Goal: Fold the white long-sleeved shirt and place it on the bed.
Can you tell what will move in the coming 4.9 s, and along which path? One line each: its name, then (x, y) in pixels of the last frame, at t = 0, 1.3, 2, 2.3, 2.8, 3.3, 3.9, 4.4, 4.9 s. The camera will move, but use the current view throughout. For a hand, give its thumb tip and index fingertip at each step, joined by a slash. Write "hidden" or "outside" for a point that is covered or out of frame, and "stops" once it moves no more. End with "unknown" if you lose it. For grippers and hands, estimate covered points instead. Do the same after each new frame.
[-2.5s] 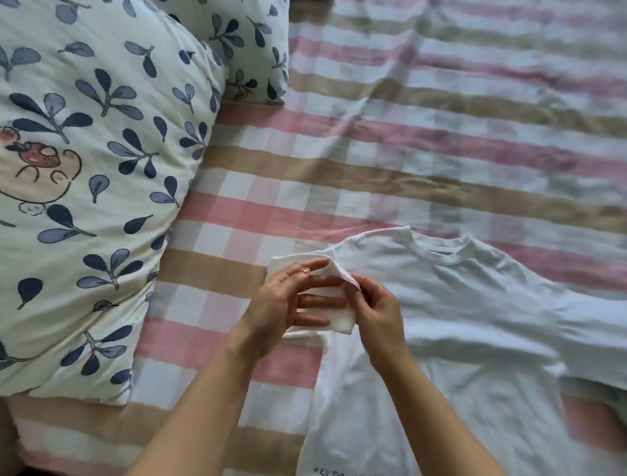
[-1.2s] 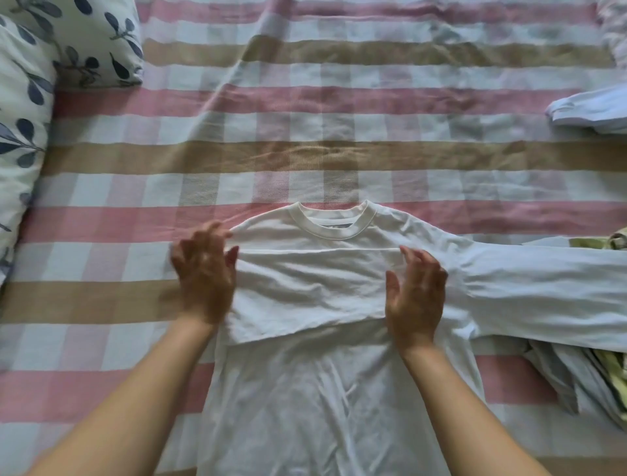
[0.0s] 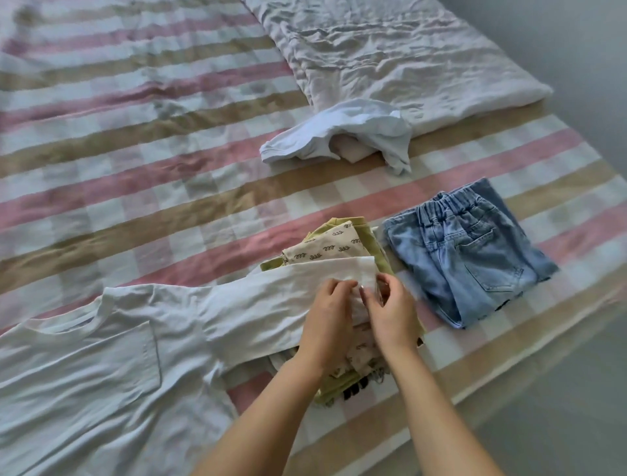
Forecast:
white long-sleeved shirt: (108, 393) (81, 437) (75, 455) (100, 437) (93, 454) (101, 444) outside (65, 390) (70, 390)
left hand: (347, 294)/(354, 274) outside outside outside outside outside outside outside outside
right hand: (364, 282)/(376, 273) (148, 363)/(148, 335) (152, 463)/(155, 441) outside outside outside (232, 445)/(212, 453) (177, 281)/(181, 285) (198, 376)/(205, 367)

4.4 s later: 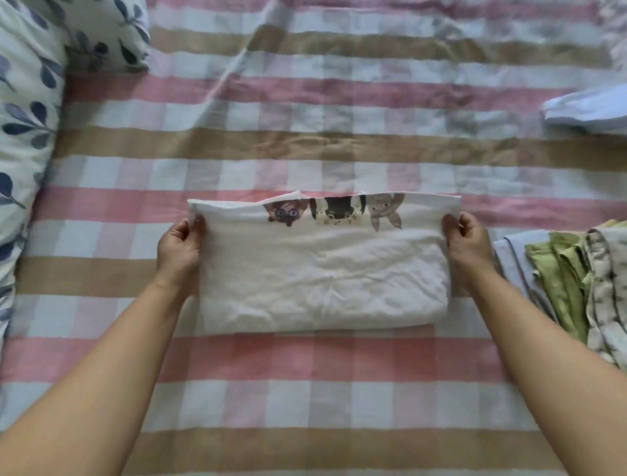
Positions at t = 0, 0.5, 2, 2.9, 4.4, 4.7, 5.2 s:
white long-sleeved shirt: (325, 265) (322, 267) (303, 365) (275, 368) outside outside outside
left hand: (202, 213)/(212, 227) (214, 309)/(215, 321) (445, 338)/(425, 322) (242, 333)/(240, 326) outside outside outside
right hand: (444, 212)/(436, 217) (432, 310)/(434, 305) (426, 434)/(432, 428) outside outside outside outside

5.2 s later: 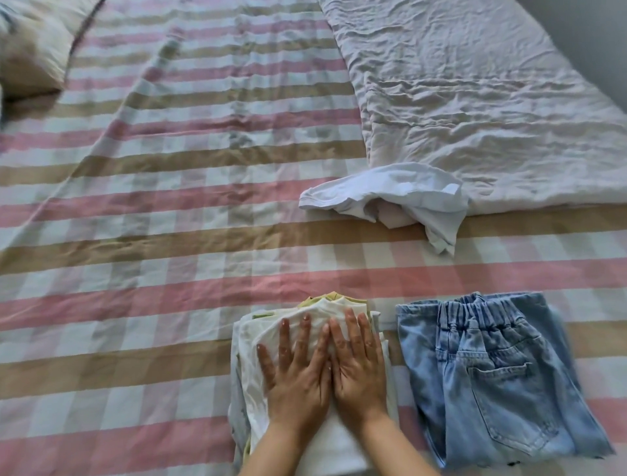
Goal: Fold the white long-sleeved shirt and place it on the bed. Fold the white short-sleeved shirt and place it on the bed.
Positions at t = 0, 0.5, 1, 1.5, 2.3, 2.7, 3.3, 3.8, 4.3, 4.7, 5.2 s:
white short-sleeved shirt: (397, 194) (397, 194) (397, 199) (290, 179) outside outside outside outside (164, 420) (172, 421) (170, 415)
left hand: (327, 361)/(322, 323) (348, 240)/(350, 229) (359, 196)/(367, 184) (112, 114)/(23, 59) outside unknown
right hand: (333, 347)/(336, 311) (377, 233)/(375, 213) (374, 182)/(376, 189) outside unknown

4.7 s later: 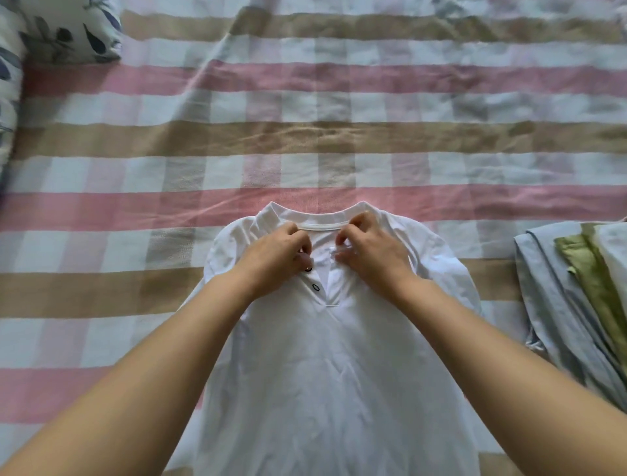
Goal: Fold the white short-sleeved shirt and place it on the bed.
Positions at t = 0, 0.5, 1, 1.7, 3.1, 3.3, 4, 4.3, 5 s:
white short-sleeved shirt: (333, 348) (336, 342) (353, 351) (371, 340) (309, 367) (319, 353) (329, 345) (330, 353) (334, 362)
left hand: (311, 260)/(307, 249) (310, 242)/(309, 223) (439, 227)/(454, 218) (470, 220)/(453, 216) (119, 283)/(121, 287) (112, 240)/(117, 241) (211, 462)/(199, 455) (203, 474)/outside (163, 288)/(153, 305)
right hand: (334, 249)/(339, 237) (331, 247)/(335, 222) (473, 298)/(475, 303) (496, 298)/(517, 278) (232, 260)/(223, 234) (207, 277)/(207, 240) outside/(483, 459) outside (236, 317)/(224, 291)

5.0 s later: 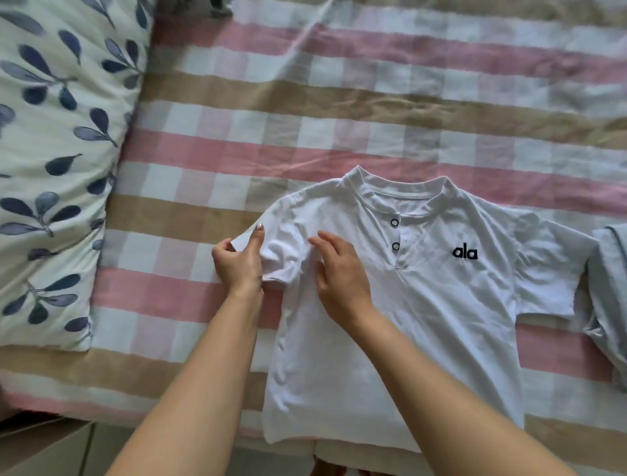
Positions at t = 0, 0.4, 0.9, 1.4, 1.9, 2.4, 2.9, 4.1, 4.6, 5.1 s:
white short-sleeved shirt: (397, 314) (392, 310) (386, 304) (401, 312) (409, 315) (412, 296) (459, 308) (390, 305) (391, 311) (411, 283)
left hand: (259, 227)/(245, 242) (233, 202)/(219, 185) (277, 209)/(249, 164) (338, 233)/(334, 197) (451, 259)/(445, 229) (547, 239)/(570, 217) (559, 216)/(578, 221) (301, 377)/(288, 349) (268, 416)/(265, 417) (268, 288)/(274, 286)
right hand: (322, 260)/(312, 237) (282, 244)/(280, 216) (328, 221)/(327, 203) (370, 250)/(368, 230) (484, 269)/(485, 249) (541, 299)/(571, 287) (574, 289)/(571, 292) (497, 444)/(515, 432) (514, 466)/(526, 463) (577, 324)/(579, 312)

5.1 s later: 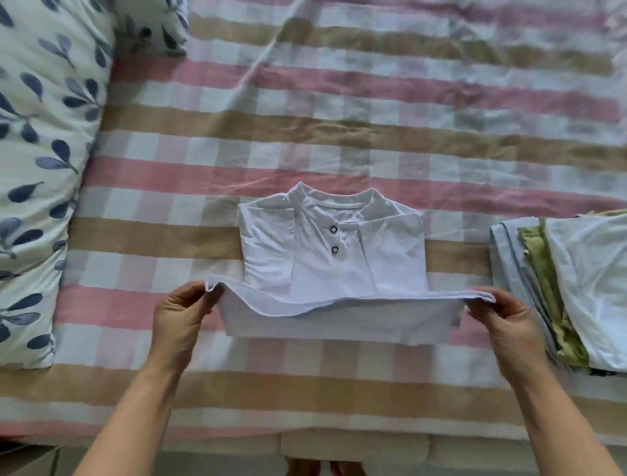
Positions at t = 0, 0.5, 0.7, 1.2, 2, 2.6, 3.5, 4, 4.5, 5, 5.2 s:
white short-sleeved shirt: (338, 275) (334, 250) (333, 250) (330, 250) (329, 272) (332, 272) (337, 276) (334, 264) (333, 268) (332, 266) (337, 265)
left hand: (219, 288)/(222, 285) (238, 203)/(240, 210) (230, 229)/(232, 234) (234, 291)/(228, 285) (231, 309)/(232, 310) (225, 310)/(224, 309) (229, 227)/(226, 236) (310, 245)/(317, 229) (314, 263)/(300, 242) (433, 244)/(408, 227) (416, 239)/(408, 225)
right hand: (465, 298)/(462, 287) (423, 203)/(422, 206) (433, 232)/(439, 232) (424, 295)/(431, 296) (429, 315)/(433, 324) (438, 318)/(445, 327) (431, 222)/(436, 233) (364, 256)/(358, 238) (398, 275)/(405, 255) (420, 306)/(433, 315) (417, 307)/(438, 325)

